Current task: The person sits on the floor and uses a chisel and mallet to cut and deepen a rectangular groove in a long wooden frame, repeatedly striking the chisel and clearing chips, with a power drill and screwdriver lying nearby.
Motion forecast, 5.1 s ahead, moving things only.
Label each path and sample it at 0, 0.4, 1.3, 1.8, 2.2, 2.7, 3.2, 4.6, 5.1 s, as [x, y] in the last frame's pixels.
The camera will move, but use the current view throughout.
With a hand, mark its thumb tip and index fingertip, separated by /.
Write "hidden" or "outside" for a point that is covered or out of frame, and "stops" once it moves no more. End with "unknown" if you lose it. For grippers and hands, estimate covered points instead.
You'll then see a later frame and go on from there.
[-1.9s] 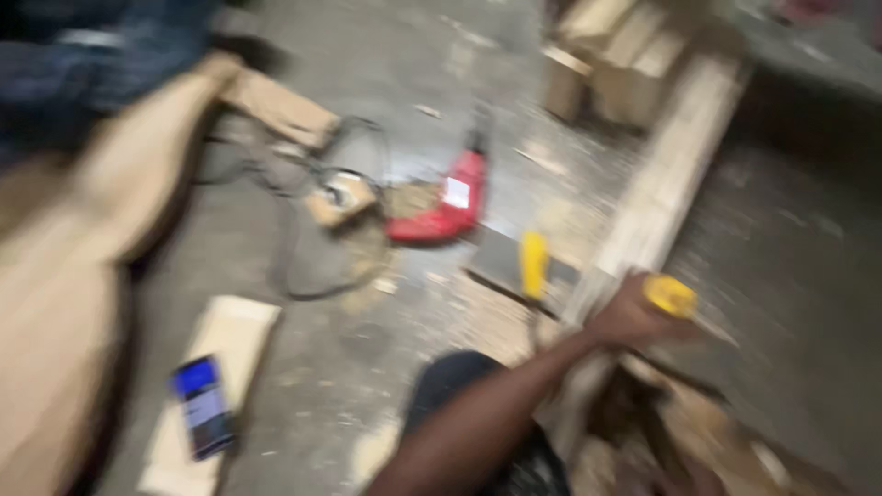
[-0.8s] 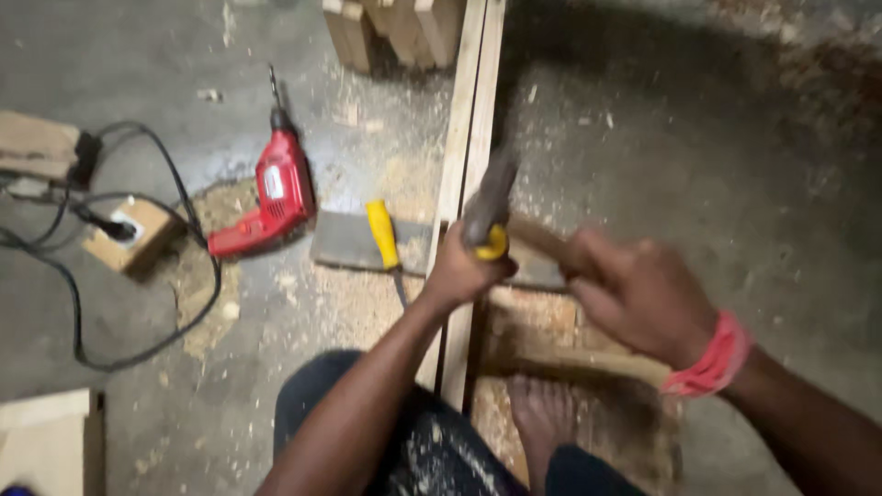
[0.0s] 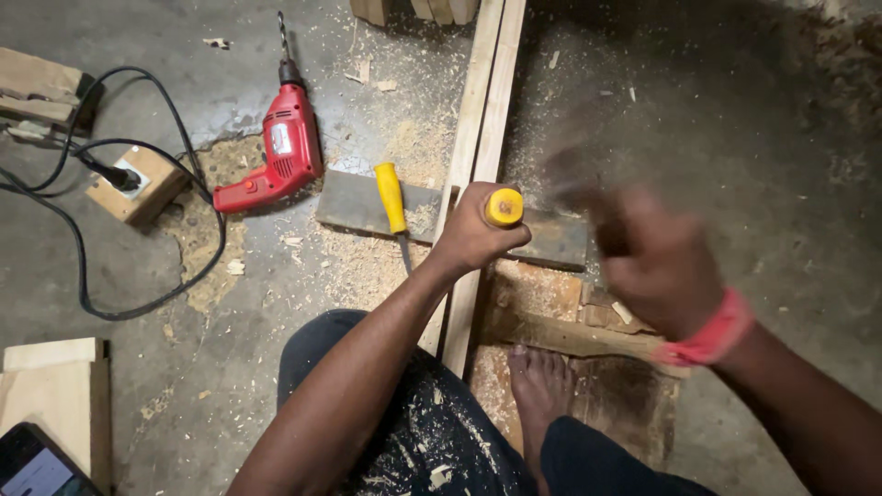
yellow-handled chisel: [502, 208] [504, 210] [507, 215] [504, 217] [504, 219] [506, 135] [459, 188] [500, 215] [499, 232]
ball-peen hammer with wooden handle: [590, 196] [805, 135] [592, 169] [596, 187] [558, 239] [540, 320] [539, 321] [578, 262] [532, 228]
left hand: [523, 232]/[510, 227] [526, 233]/[510, 232] [524, 241]/[516, 227] [521, 246]/[511, 234] [525, 244]/[516, 236] [529, 167]/[520, 178] [500, 207]/[488, 207] [522, 236]/[508, 236] [516, 245]/[514, 236]
right hand: [598, 238]/[603, 229] [660, 218]/[659, 214] [622, 255]/[620, 249] [609, 253]/[622, 258] [571, 284]/[585, 281] [546, 359]/[551, 363] [546, 358]/[550, 355] [573, 308]/[575, 319] [571, 275]/[589, 271]

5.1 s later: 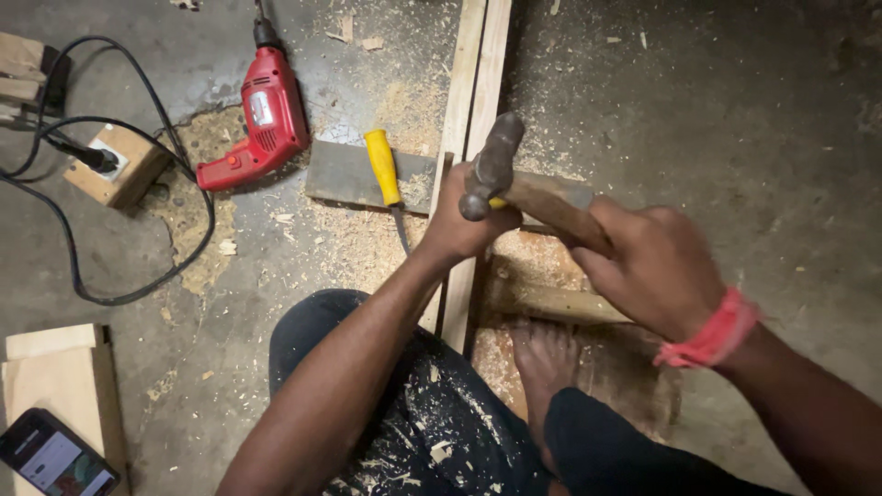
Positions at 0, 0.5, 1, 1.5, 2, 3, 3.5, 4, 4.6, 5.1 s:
yellow-handled chisel: [496, 201] [505, 200] [502, 201] [500, 204] [494, 205] [515, 108] [528, 136] [515, 270] [460, 103] [535, 160]
ball-peen hammer with wooden handle: [531, 196] [538, 188] [572, 175] [565, 179] [583, 182] hidden hidden hidden [569, 342] [558, 322]
left hand: [515, 214]/[513, 205] [512, 223]/[506, 209] [520, 231]/[518, 211] [517, 232]/[514, 210] [511, 233]/[501, 220] [551, 136]/[536, 151] [553, 169]/[541, 171] [511, 282]/[523, 250] [518, 126]/[489, 105] [540, 195]/[544, 178]
right hand: [573, 245]/[593, 240] [584, 243]/[606, 244] [609, 248]/[622, 239] [606, 244]/[609, 233] [615, 244]/[619, 238] unknown

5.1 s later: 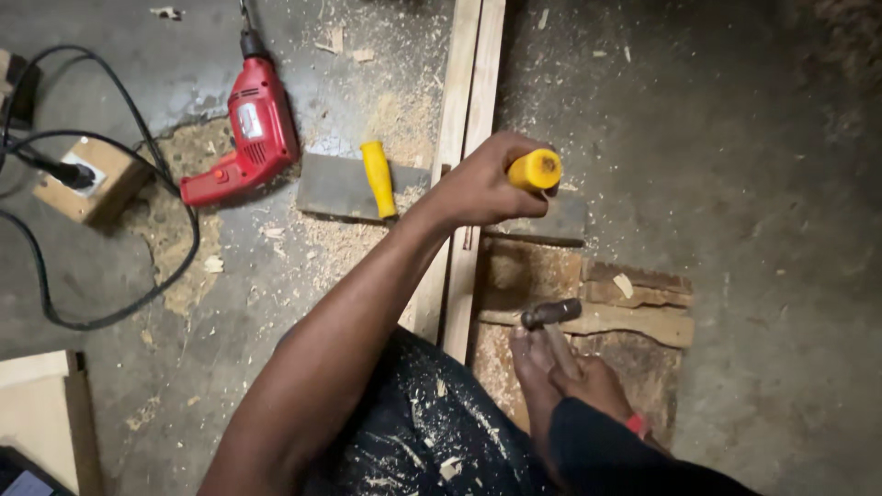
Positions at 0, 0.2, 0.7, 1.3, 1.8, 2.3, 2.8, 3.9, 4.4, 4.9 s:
yellow-handled chisel: [535, 171] [532, 162] [536, 153] [533, 140] [532, 141] [537, 163] [531, 154] [529, 145] [524, 150] [521, 154]
ball-peen hammer with wooden handle: [554, 331] [556, 328] [558, 329] [556, 330] [556, 331] [558, 330] [559, 329] [559, 329] [559, 330] [672, 152]
left hand: [541, 206]/[544, 189] [540, 201]/[545, 176] [542, 195]/[541, 180] [542, 180]/[542, 163] [542, 182]/[543, 166] [539, 206]/[542, 185] [535, 197]/[534, 184] [531, 190]/[537, 146] [528, 192]/[532, 142] [526, 194]/[529, 165]
right hand: [564, 367]/[561, 356] [563, 366]/[559, 357] [557, 368]/[554, 365] [554, 368]/[552, 370] [554, 369]/[553, 371] [557, 369]/[555, 373] [556, 368]/[551, 374] [556, 397]/[553, 393] [557, 388]/[556, 380] [629, 210]/[634, 195]

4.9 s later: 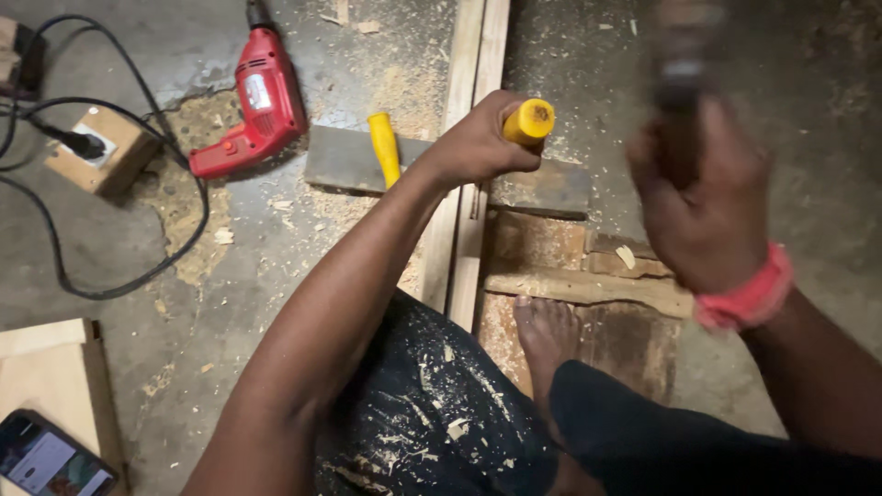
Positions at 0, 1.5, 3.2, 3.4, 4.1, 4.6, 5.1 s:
yellow-handled chisel: [529, 121] [510, 126] [494, 139] [496, 141] [504, 166] [503, 117] [541, 117]
ball-peen hammer with wooden handle: [681, 110] [741, 157] [543, 147] [567, 176] [543, 290] [547, 291] [551, 287]
left hand: [533, 162]/[537, 133] [524, 164]/[519, 148] [513, 172]/[511, 158] [514, 177]/[512, 166] [525, 178]/[510, 163] [538, 145]/[522, 139] [555, 153]/[543, 145]
right hand: [637, 169]/[642, 155] [656, 130]/[653, 111] [612, 164]/[611, 155] [572, 228]/[582, 234] [547, 327]/[546, 325] stops

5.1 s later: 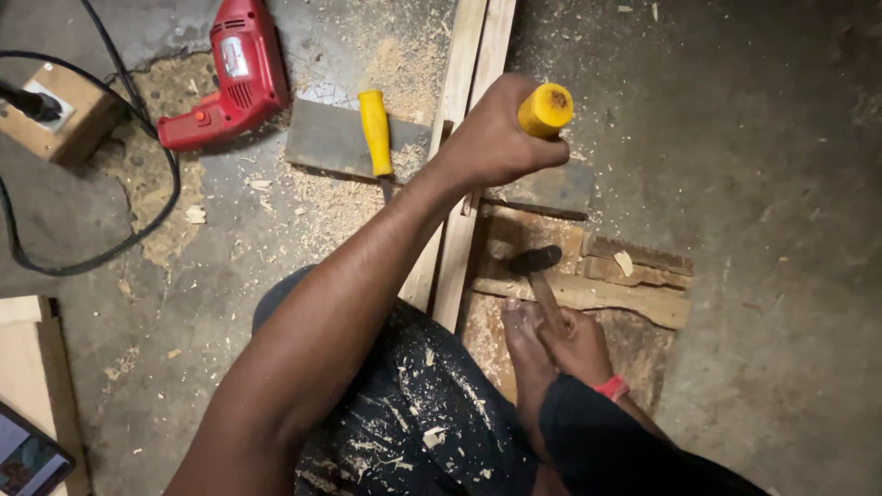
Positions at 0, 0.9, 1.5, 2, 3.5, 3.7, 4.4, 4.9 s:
yellow-handled chisel: [546, 110] [538, 119] [532, 138] [520, 147] [484, 157] [499, 159] [496, 263] [544, 131]
ball-peen hammer with wooden handle: [542, 287] [552, 277] [748, 153] [609, 145] [545, 169] [569, 196] [606, 268] [629, 265]
left hand: [558, 152]/[545, 141] [553, 154]/[537, 123] [546, 170]/[528, 156] [535, 180]/[522, 168] [509, 195]/[508, 177] [515, 183]/[500, 184] [508, 273]/[497, 249] [558, 164]/[533, 162]
right hand: [540, 325]/[539, 322] [551, 317]/[548, 319] [686, 234]/[690, 252] [622, 221]/[641, 225] [579, 222]/[589, 231] [579, 196]/[589, 215] [568, 309]/[582, 332] [575, 306]/[592, 338]

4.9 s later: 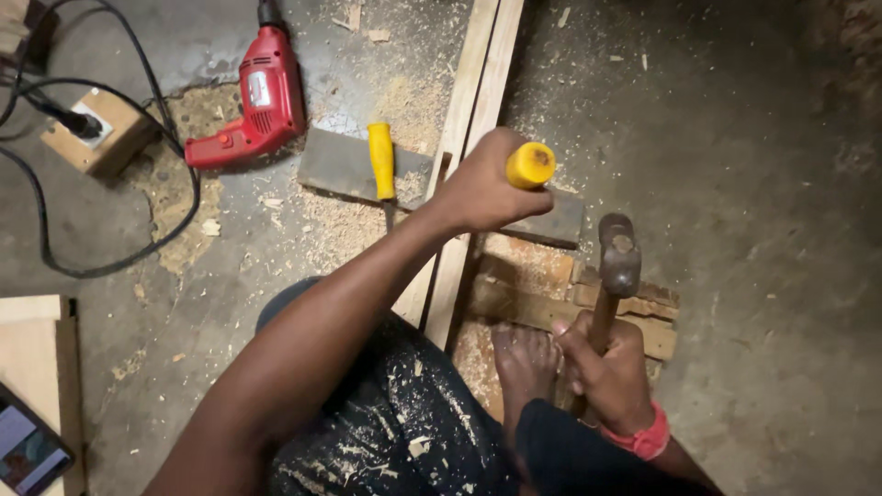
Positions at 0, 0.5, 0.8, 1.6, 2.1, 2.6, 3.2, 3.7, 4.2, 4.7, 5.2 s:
yellow-handled chisel: [531, 165] [533, 174] [530, 175] [514, 193] [504, 199] [493, 201] [481, 206] [494, 184] [491, 119] [539, 153] [537, 149]
ball-peen hammer with wooden handle: [611, 292] [611, 295] [611, 295] [629, 210] [549, 217] [537, 226] [525, 236] [539, 323] [536, 315] [543, 312] [547, 306]
left hand: [543, 196]/[520, 193] [545, 206]/[527, 201] [540, 206]/[521, 200] [525, 220]/[508, 210] [518, 230]/[504, 217] [503, 230]/[489, 223] [500, 236]/[495, 226] [508, 236]/[506, 220] [508, 162]/[504, 146] [542, 188]/[538, 166] [538, 186]/[534, 160]
right hand: [559, 330]/[575, 361] [562, 332]/[577, 364] [560, 331]/[577, 366] [583, 253]/[595, 269] [561, 261]/[574, 262] [564, 259]/[566, 250] [547, 274]/[555, 270] [534, 364]/[534, 362] [533, 356]/[534, 363] [535, 356]/[537, 367] [542, 345]/[543, 350]

